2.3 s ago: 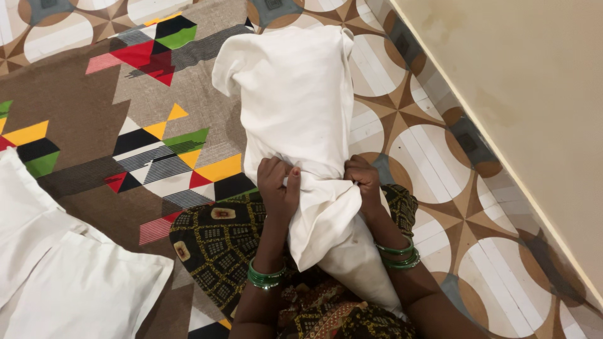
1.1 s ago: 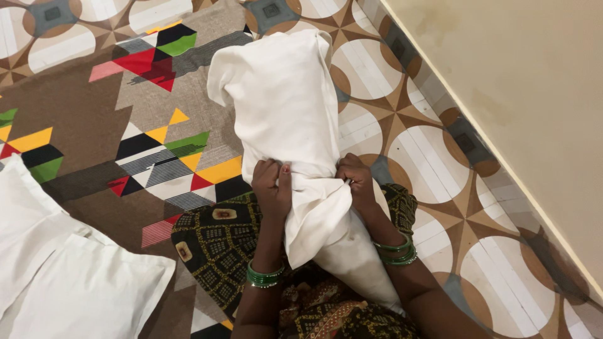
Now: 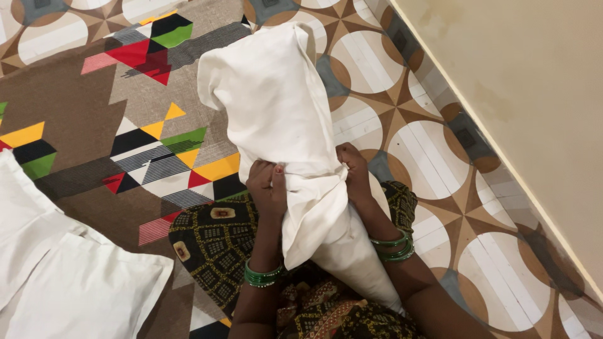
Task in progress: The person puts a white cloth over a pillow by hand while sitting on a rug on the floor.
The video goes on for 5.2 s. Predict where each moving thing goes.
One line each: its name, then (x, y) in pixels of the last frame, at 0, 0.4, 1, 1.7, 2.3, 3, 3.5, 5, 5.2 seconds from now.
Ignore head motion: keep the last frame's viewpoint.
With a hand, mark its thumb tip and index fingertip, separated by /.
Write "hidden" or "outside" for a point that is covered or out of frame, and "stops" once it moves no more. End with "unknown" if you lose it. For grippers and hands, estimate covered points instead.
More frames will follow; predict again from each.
white pillowcase: (278, 115) (295, 120) (291, 123) (266, 99) (229, 102) (218, 112) (237, 103) (259, 92) (260, 93)
cream pillow: (339, 235) (338, 233) (336, 233) (310, 193) (302, 183) (299, 183) (293, 190) (308, 190) (305, 192)
left hand: (278, 165)/(280, 178) (269, 168)/(270, 183) (264, 168)/(266, 183) (240, 140)/(244, 136) (267, 147)/(255, 131) (258, 153)/(251, 147) (234, 152)/(232, 154) (322, 105)/(309, 101) (320, 102)/(309, 103)
right hand: (323, 170)/(331, 165) (327, 188)/(326, 184) (324, 187)/(326, 180) (312, 146)/(310, 149) (308, 154)/(301, 151) (344, 151)/(341, 147) (341, 164)/(329, 153) (313, 211)/(305, 192) (312, 213)/(305, 199)

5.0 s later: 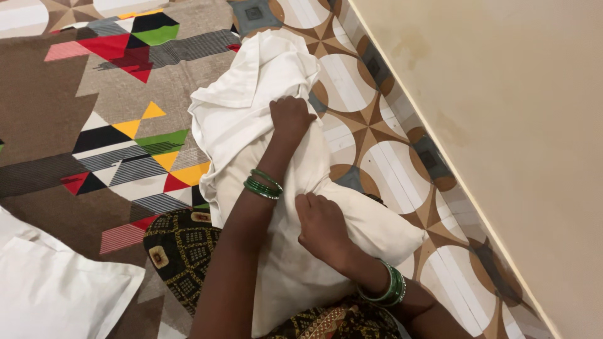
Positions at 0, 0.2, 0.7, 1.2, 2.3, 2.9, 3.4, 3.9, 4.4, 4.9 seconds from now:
white pillowcase: (251, 99) (252, 100) (251, 103) (259, 112) (258, 109) (246, 114) (264, 118) (268, 118) (279, 122) (299, 107)
cream pillow: (300, 202) (296, 205) (294, 208) (296, 212) (303, 210) (300, 210) (307, 214) (312, 208) (313, 211) (320, 210)
left hand: (314, 118)/(301, 113) (313, 115)/(301, 115) (315, 115)/(300, 130) (332, 157)/(319, 164) (315, 132)/(302, 144) (305, 140)/(291, 157) (326, 149)/(314, 151) (330, 151)/(318, 151) (331, 154)/(321, 154) (340, 155)/(328, 130)
right hand: (308, 225)/(302, 206) (307, 227)/(302, 213) (307, 228)/(299, 212) (313, 223)/(308, 204) (344, 197)/(331, 194) (318, 129)/(307, 120) (332, 145)/(328, 132) (332, 137)/(320, 140) (338, 149)/(327, 151) (350, 154)/(342, 148)

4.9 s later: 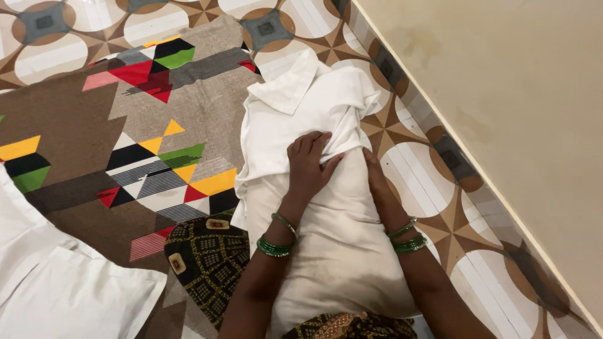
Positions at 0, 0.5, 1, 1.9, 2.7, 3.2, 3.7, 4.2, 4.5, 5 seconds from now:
white pillowcase: (303, 115) (307, 119) (302, 115) (321, 102) (328, 127) (336, 127) (335, 124) (341, 125) stops
cream pillow: (328, 212) (329, 219) (328, 221) (341, 221) (306, 229) (310, 225) (317, 221) stops
left hand: (340, 156)/(327, 134) (360, 173)/(341, 139) (365, 179)/(342, 139) (321, 147)/(326, 129) (273, 163)/(279, 154) (302, 156)/(293, 137) (311, 157)/(300, 153) (303, 152)/(304, 147) (304, 154)/(307, 147) (308, 152)/(311, 142)
right hand: (358, 157)/(351, 152) (362, 159)/(356, 154) (353, 149)/(352, 146) (356, 145)/(346, 125) (311, 196)/(323, 187) (322, 180)/(329, 168) (351, 167)/(348, 161) (350, 182)/(342, 188) (348, 176)/(341, 183) (353, 171)/(342, 174)

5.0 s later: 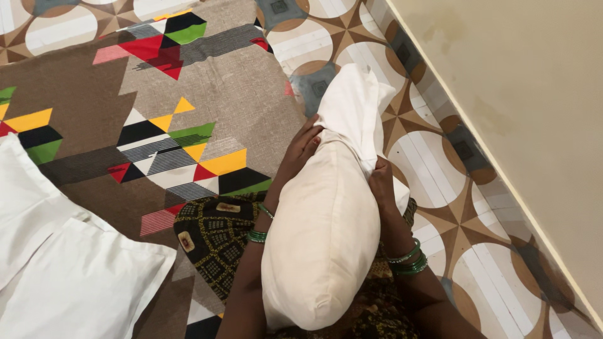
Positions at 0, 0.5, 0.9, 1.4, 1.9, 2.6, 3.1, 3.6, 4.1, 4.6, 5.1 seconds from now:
white pillowcase: (353, 113) (350, 111) (349, 111) (337, 111) (336, 115) (328, 117) (319, 105) (285, 85) (289, 108) (302, 106) (312, 99)
cream pillow: (324, 209) (326, 210) (328, 213) (331, 221) (326, 221) (322, 221) (318, 217) (299, 207) (319, 214) (338, 207) (335, 200)
left hand: (319, 139)/(322, 128) (316, 138)/(313, 133) (321, 145)/(314, 143) (324, 161)/(319, 160) (316, 155)/(307, 155) (302, 168)/(292, 166) (291, 157)/(287, 163) (275, 127)/(267, 133) (306, 169)/(298, 165) (313, 159)/(309, 152) (292, 148)/(297, 148)
right hand: (365, 160)/(353, 163) (363, 165)/(352, 163) (368, 171)/(354, 167) (374, 171)/(364, 160) (349, 175)/(347, 173) (357, 201)/(355, 189) (358, 230)/(361, 197) (318, 199)/(319, 160) (343, 180)/(335, 166) (385, 184)/(364, 159) (368, 200)/(363, 160)

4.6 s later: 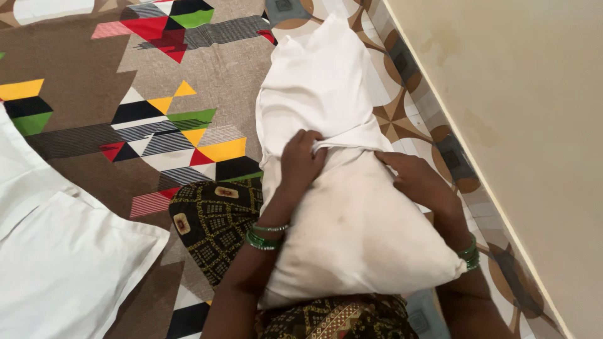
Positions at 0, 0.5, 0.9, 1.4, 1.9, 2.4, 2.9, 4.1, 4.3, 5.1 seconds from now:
white pillowcase: (317, 92) (326, 87) (281, 59) (282, 89) (282, 87) (283, 92) (287, 93) (297, 101) (294, 98) (286, 91)
cream pillow: (344, 196) (343, 188) (318, 177) (308, 186) (302, 188) (296, 192) (300, 195) (310, 194) (312, 190) (303, 183)
left hand: (322, 147)/(319, 140) (302, 134)/(306, 135) (311, 108)/(308, 100) (320, 146)/(319, 138) (266, 134)/(263, 123) (250, 136)/(250, 127) (253, 142)/(253, 137) (256, 99)/(250, 102) (260, 95)/(251, 102) (246, 126)/(251, 140)
right hand: (393, 176)/(374, 150) (378, 189)/(376, 150) (361, 185)/(354, 156) (353, 184)/(329, 158) (301, 157)/(291, 136) (256, 160)/(255, 146) (263, 148)/(260, 140) (298, 146)/(298, 137) (299, 164)/(297, 155) (281, 141)/(280, 133)

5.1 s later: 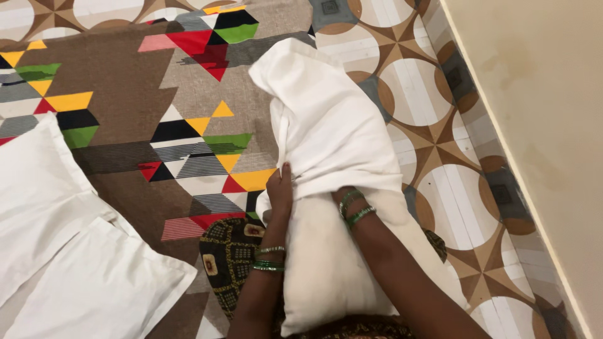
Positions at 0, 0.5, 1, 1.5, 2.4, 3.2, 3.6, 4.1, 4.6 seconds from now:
cream pillow: (339, 221) (341, 224) (344, 222) (343, 224) (346, 223) (349, 219) (350, 218) (353, 214) (347, 225)
left hand: (286, 163)/(290, 176) (280, 107)/(273, 103) (249, 118)/(256, 120) (247, 118)/(254, 120) (272, 90)/(277, 97) (279, 128)/(262, 128) (275, 131)/(274, 133) (295, 151)/(296, 151) (290, 132)/(276, 126)
right hand: (319, 174)/(318, 164) (321, 176)/(320, 166) (320, 177)/(320, 168) (320, 179)/(320, 171) (322, 181)/(322, 175) (313, 159)/(313, 154) (316, 153)/(316, 149) (326, 136)/(327, 134) (324, 147)/(325, 144)

